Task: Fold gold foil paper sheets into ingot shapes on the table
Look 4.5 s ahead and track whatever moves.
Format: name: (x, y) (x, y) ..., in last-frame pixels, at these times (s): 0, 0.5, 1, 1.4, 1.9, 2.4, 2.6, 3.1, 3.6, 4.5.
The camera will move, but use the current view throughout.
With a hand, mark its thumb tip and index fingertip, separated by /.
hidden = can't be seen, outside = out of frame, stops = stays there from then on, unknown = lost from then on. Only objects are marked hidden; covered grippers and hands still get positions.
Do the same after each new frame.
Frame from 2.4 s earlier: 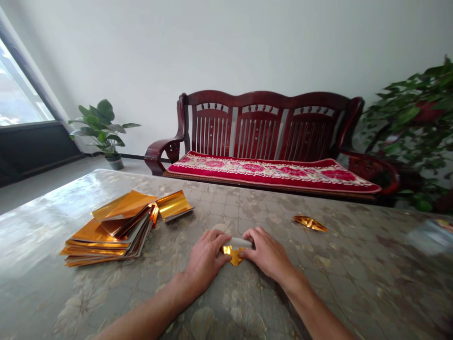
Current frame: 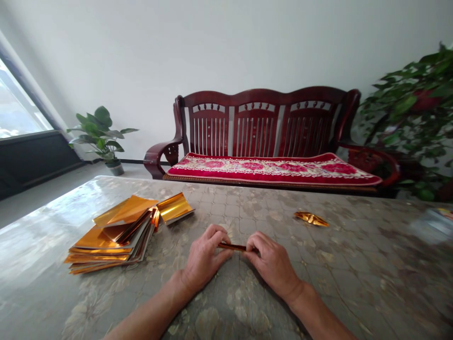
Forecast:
folded gold foil paper: (234, 247) (237, 249) (236, 250) (237, 252) (241, 248) (239, 247) (237, 248) (236, 248) (233, 251) (232, 259)
left hand: (229, 248)/(229, 246) (230, 250)/(235, 252) (229, 250)/(233, 255) (233, 254)/(232, 258) (234, 251)/(236, 254) (235, 250)/(235, 255) (234, 253)/(235, 258) (232, 254)/(234, 257) (230, 253)/(230, 262) (234, 251)/(232, 252)
right hand: (248, 251)/(252, 255) (246, 251)/(247, 257) (247, 252)/(242, 254) (246, 253)/(243, 258) (244, 248)/(241, 245) (244, 247)/(244, 245) (244, 245)/(246, 242) (241, 244)/(246, 246) (238, 249)/(236, 248) (240, 250)/(236, 255)

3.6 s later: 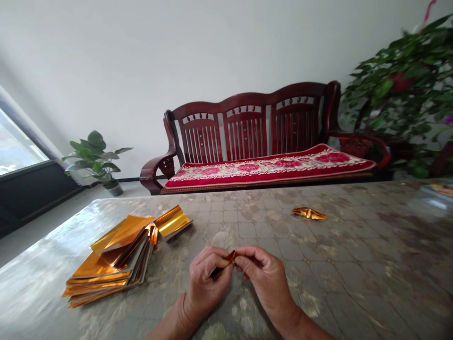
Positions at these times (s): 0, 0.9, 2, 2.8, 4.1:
folded gold foil paper: (230, 259) (230, 268) (230, 268) (241, 287) (240, 247)
left hand: (228, 261)/(228, 271) (232, 258)/(230, 260) (231, 255)/(229, 260) (235, 256)/(233, 255) (240, 253)/(235, 245)
right hand: (235, 256)/(234, 255) (237, 256)/(233, 263) (235, 255)/(235, 264) (233, 259)/(232, 268) (242, 240)/(244, 243)

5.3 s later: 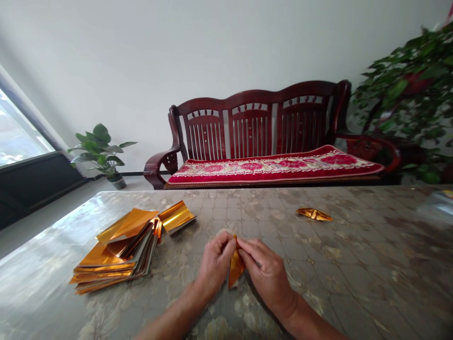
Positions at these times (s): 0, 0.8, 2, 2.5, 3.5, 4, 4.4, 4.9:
folded gold foil paper: (236, 263) (239, 265) (250, 246) (245, 244) (239, 252) (239, 254) stops
left hand: (237, 240)/(234, 254) (241, 242)/(237, 256) (240, 257)/(241, 253) (231, 248)/(230, 248) (223, 250)/(227, 252) (227, 250)/(233, 251) (229, 254)/(233, 259) (229, 257)/(234, 260)
right hand: (242, 251)/(233, 240) (244, 239)/(244, 247) (258, 231)/(257, 235) (256, 235)/(257, 234) (255, 250)/(247, 251) (254, 253)/(244, 252) (252, 259)/(242, 262) (255, 257)/(243, 259)

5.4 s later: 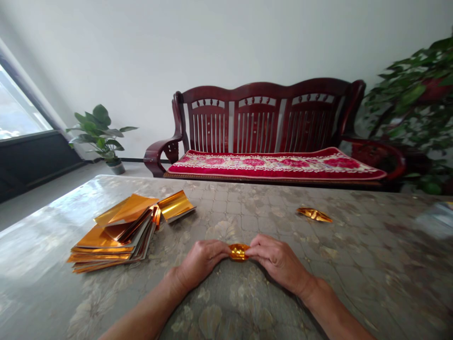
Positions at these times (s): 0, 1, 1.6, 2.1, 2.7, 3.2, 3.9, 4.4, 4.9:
left hand: (230, 255)/(235, 257) (230, 253)/(233, 256) (230, 254)/(234, 258) (232, 254)/(237, 258) (234, 256)/(238, 260) (231, 255)/(236, 263) (228, 248)/(232, 250) (229, 248)/(231, 246) (230, 251)/(231, 243)
right hand: (251, 254)/(242, 256) (250, 257)/(240, 259) (248, 257)/(237, 260) (247, 256)/(237, 258) (246, 258)/(236, 260) (248, 256)/(242, 264) (251, 250)/(240, 250) (250, 253)/(239, 239) (252, 250)/(242, 235)

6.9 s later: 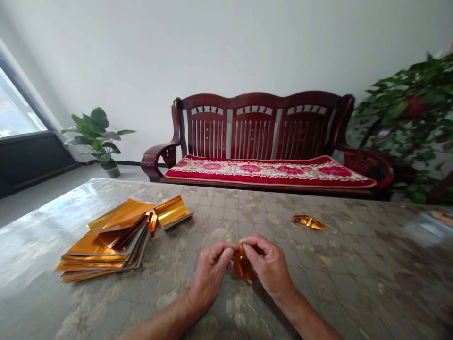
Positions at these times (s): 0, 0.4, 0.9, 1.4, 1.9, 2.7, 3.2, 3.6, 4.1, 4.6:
folded gold foil paper: (243, 263) (242, 267) (240, 280) (235, 279) (234, 269) (218, 253) (219, 251) (221, 245) (224, 238) (222, 238)
left hand: (234, 249)/(238, 254) (238, 249)/(239, 255) (233, 261)/(238, 267) (231, 257)/(239, 260) (235, 251)/(235, 252) (220, 235)/(212, 228) (218, 234)/(209, 226) (217, 234)/(209, 226) (234, 247)/(228, 240) (232, 247)/(225, 241)
right hand: (245, 245)/(239, 247) (243, 246)/(237, 249) (247, 254)/(246, 265) (249, 248)/(241, 254) (250, 248)/(238, 251) (233, 287)/(224, 264) (224, 275)/(222, 266) (226, 267)/(225, 264) (238, 247)/(237, 253) (236, 252)/(233, 250)

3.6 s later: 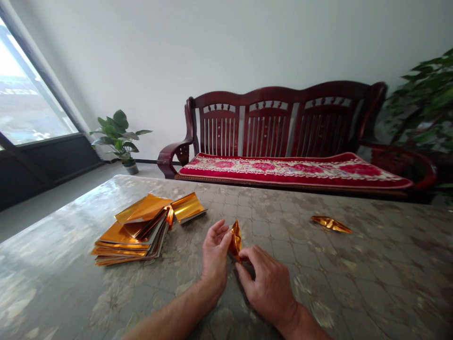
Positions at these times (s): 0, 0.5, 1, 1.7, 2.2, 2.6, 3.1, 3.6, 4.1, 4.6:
folded gold foil paper: (236, 242) (240, 235) (237, 235) (238, 237) (239, 238) (242, 238) (238, 235) (245, 239) (247, 246) (250, 259)
left hand: (232, 231)/(224, 222) (250, 244)/(243, 238) (247, 244)/(240, 238) (251, 246)/(246, 244) (252, 248)/(245, 244) (253, 250)/(246, 245) (250, 245)/(243, 242) (239, 239)/(238, 223) (236, 238)/(237, 237) (241, 259)/(252, 262)
right hand: (242, 263)/(240, 261) (254, 245)/(252, 250) (252, 250)/(249, 248) (254, 248)/(250, 248) (253, 249)/(254, 246) (254, 253)/(251, 239) (259, 252)/(256, 235) (262, 244)/(258, 245) (263, 248)/(259, 250) (262, 261)/(250, 260)

